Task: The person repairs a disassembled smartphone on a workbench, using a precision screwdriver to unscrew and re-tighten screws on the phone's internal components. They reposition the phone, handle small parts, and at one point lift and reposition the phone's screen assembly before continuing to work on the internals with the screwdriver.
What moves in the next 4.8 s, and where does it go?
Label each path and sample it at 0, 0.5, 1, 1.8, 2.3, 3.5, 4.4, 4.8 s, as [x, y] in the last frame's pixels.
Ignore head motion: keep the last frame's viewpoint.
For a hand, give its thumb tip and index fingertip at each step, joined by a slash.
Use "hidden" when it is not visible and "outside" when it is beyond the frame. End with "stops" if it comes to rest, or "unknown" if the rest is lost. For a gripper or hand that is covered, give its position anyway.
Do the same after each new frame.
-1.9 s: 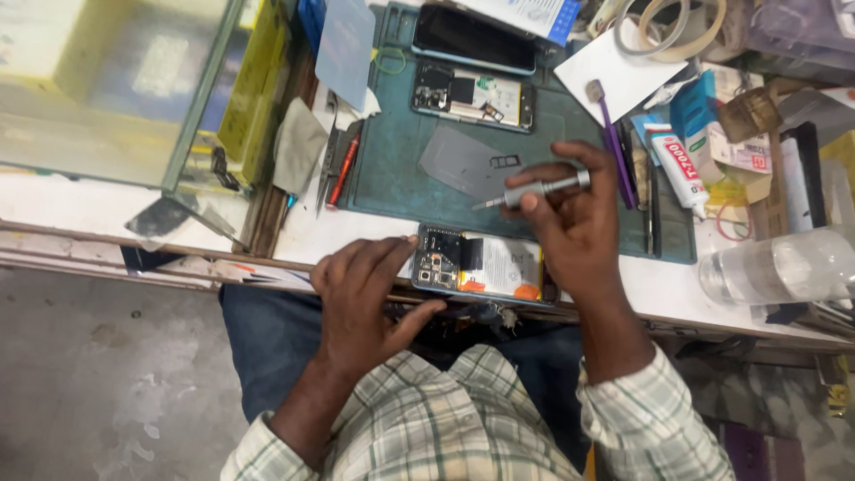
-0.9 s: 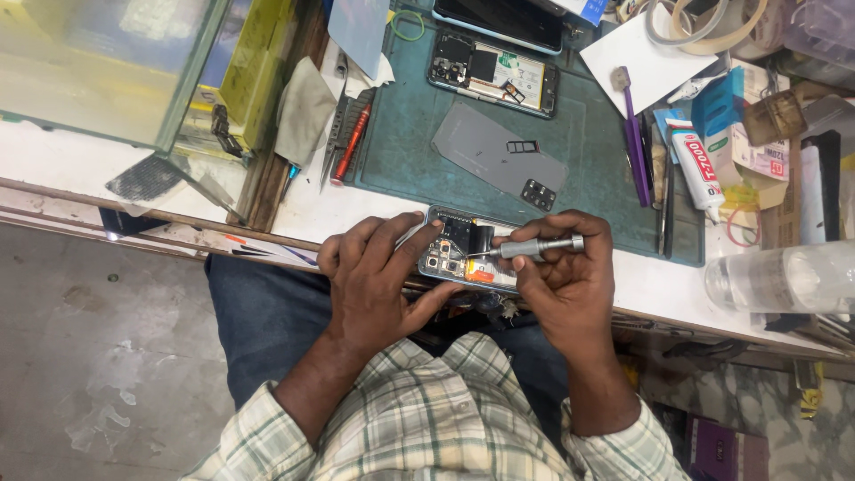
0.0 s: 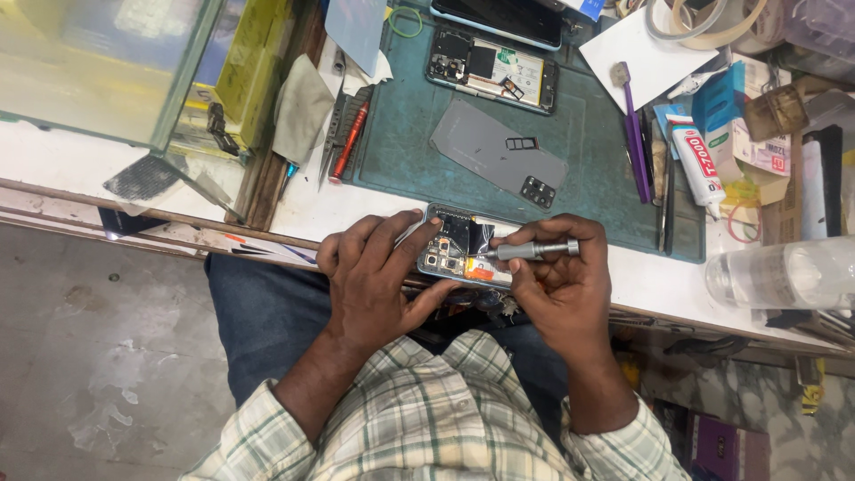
silver precision screwdriver: [524, 250] [533, 248] [535, 318] [519, 327] [521, 334] [520, 335] [535, 326] [542, 251]
left hand: [457, 284]/[431, 223] [458, 285]/[430, 221] [460, 345]/[448, 301] [451, 332]/[456, 320] [459, 349]/[462, 347] [463, 355]/[465, 353] [443, 338]/[440, 316] [449, 296]/[429, 222]
right hand: [514, 263]/[546, 222] [524, 256]/[561, 219] [527, 326]/[575, 300] [510, 341]/[547, 309] [509, 344]/[543, 303] [500, 355]/[541, 300] [520, 338]/[566, 288] [521, 261]/[581, 213]

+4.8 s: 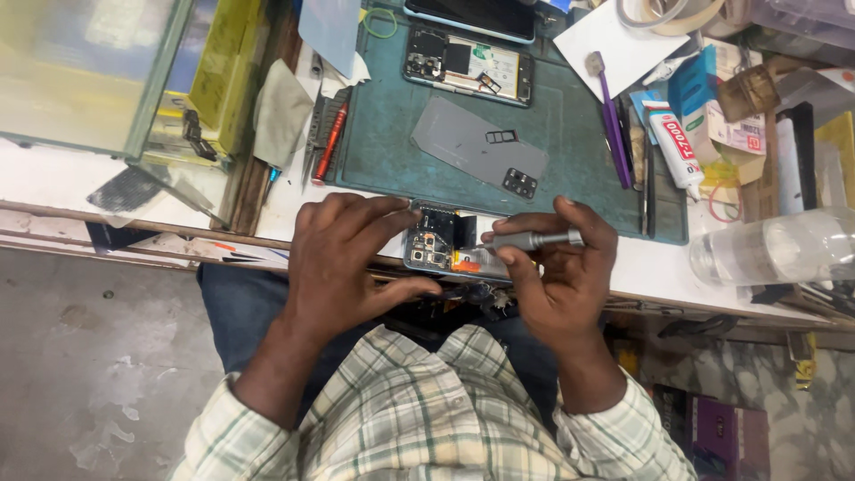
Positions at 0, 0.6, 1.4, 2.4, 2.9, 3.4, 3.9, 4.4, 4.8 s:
silver precision screwdriver: [524, 240] [503, 246] [493, 268] [510, 251] [500, 276] [501, 265] [504, 259] [503, 254] [504, 251]
right hand: [505, 252]/[559, 200] [486, 256]/[525, 205] [471, 274]/[509, 233] [492, 259]/[539, 216] [479, 287]/[528, 251] [479, 275]/[529, 236] [480, 271]/[528, 227] [483, 264]/[532, 220] [488, 260]/[535, 220]

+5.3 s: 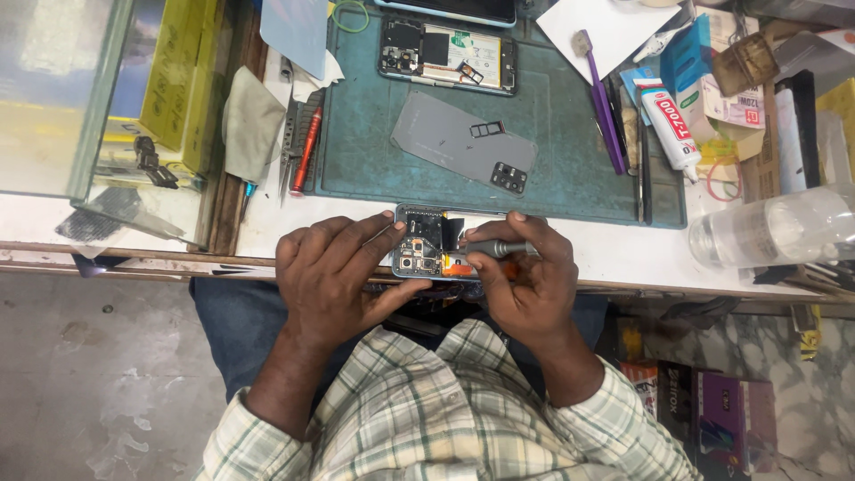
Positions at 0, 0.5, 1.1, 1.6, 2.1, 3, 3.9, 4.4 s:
silver precision screwdriver: [490, 249] [486, 249] [447, 245] [461, 230] [461, 236] [474, 231] [488, 222] [581, 160]
right hand: [474, 256]/[515, 211] [468, 258]/[506, 213] [449, 262]/[430, 218] [451, 245]/[454, 184] [450, 250]/[458, 189] [463, 243]/[478, 180] [492, 228]/[525, 165] [570, 165]/[625, 116]

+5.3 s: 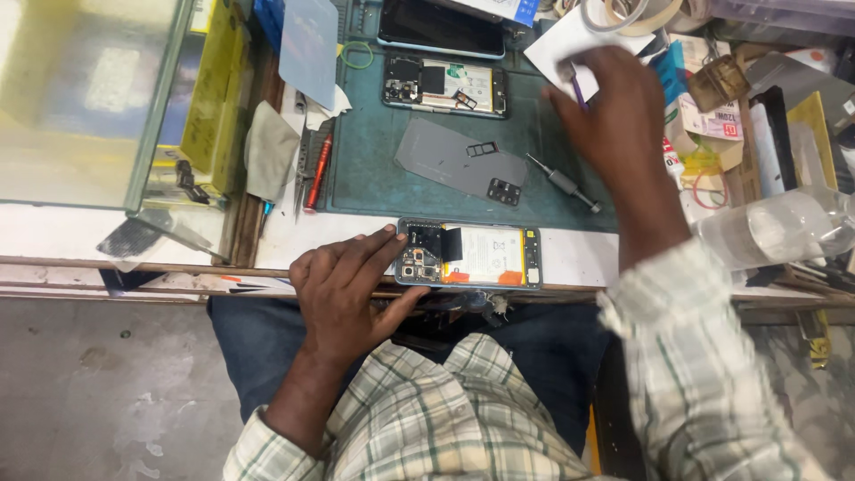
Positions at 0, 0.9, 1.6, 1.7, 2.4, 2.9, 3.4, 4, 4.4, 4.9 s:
white and blue printed package: [492, 8] outside [494, 4] [482, 13] [444, 65] [445, 79] [447, 106] outside outside outside
left hand: [425, 288]/[397, 238] [419, 293]/[394, 240] [520, 124]/outside [549, 67]/outside [499, 90]/[438, 7] [490, 114]/[431, 17] [425, 115]/[415, 93] outside outside outside
right hand: [546, 90]/[571, 74] [535, 33]/outside [554, 17]/outside [537, 31]/[542, 2] [485, 95]/[480, 21] [479, 136]/[471, 62] [482, 154]/[470, 69] [506, 56]/[516, 10] [504, 65]/[510, 38] outside

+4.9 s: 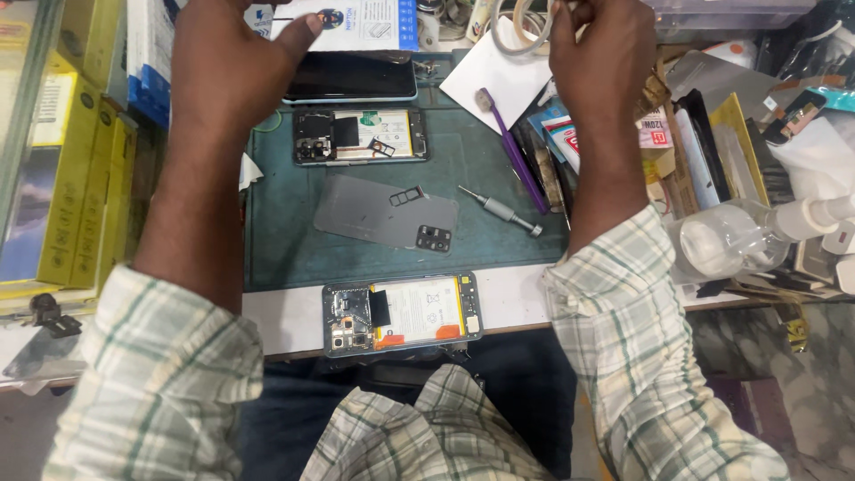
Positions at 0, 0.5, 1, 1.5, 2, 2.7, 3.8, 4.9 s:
white and blue printed package: [345, 23] [345, 23] [345, 23] [345, 23] [345, 23] [345, 0] [327, 24] [327, 24]
purple toothbrush: [516, 150] [524, 151] [529, 46] [534, 48] [486, 141] [448, 140] stops
black phone screen assembly: [351, 77] [351, 77] [351, 77] [351, 77] [351, 77] [351, 77] [351, 68] [354, 58]
white paper sheet: [500, 76] [500, 76] [476, 62] [481, 50] [440, 52] stops
left hand: [316, 25]/outside [307, 89]/[296, 79] [310, 91]/[299, 85] [314, 105]/[285, 82] [322, 103]/[288, 78] [332, 101]/[294, 98] [322, 91]/[293, 91] [304, 72]/[295, 57]
right hand: [561, 8]/[573, 10] [514, 145]/[537, 137] [520, 95]/[542, 75] [529, 94]/[548, 81] [480, 109]/[507, 99] [418, 26]/outside [423, 87]/[431, 63] [434, 70]/[434, 69]

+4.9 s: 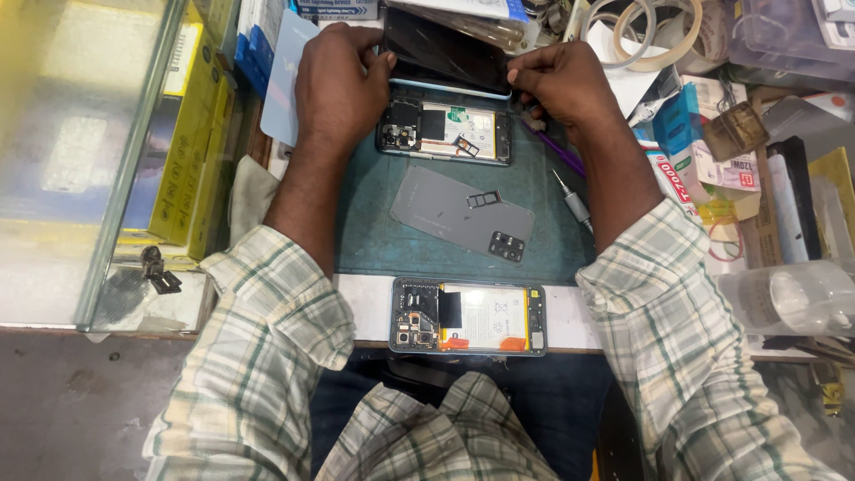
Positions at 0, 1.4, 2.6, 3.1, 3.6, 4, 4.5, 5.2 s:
black phone screen assembly: [446, 53] [450, 42] [447, 66] [444, 67] [447, 74] stops
left hand: [390, 59]/[384, 42] [386, 25]/[396, 22] [401, 73]/[379, 59] [399, 97]/[379, 60] [402, 86]/[377, 42] [408, 75]/[388, 49] [450, 51]/[413, 50] [419, 376]/[428, 355]
right hand: [513, 76]/[511, 75] [496, 91]/[511, 67] [497, 99]/[511, 68] [499, 100]/[513, 72] [523, 139]/[517, 126] [497, 189]/[487, 179] [494, 195]/[487, 177] [487, 189]/[480, 171]

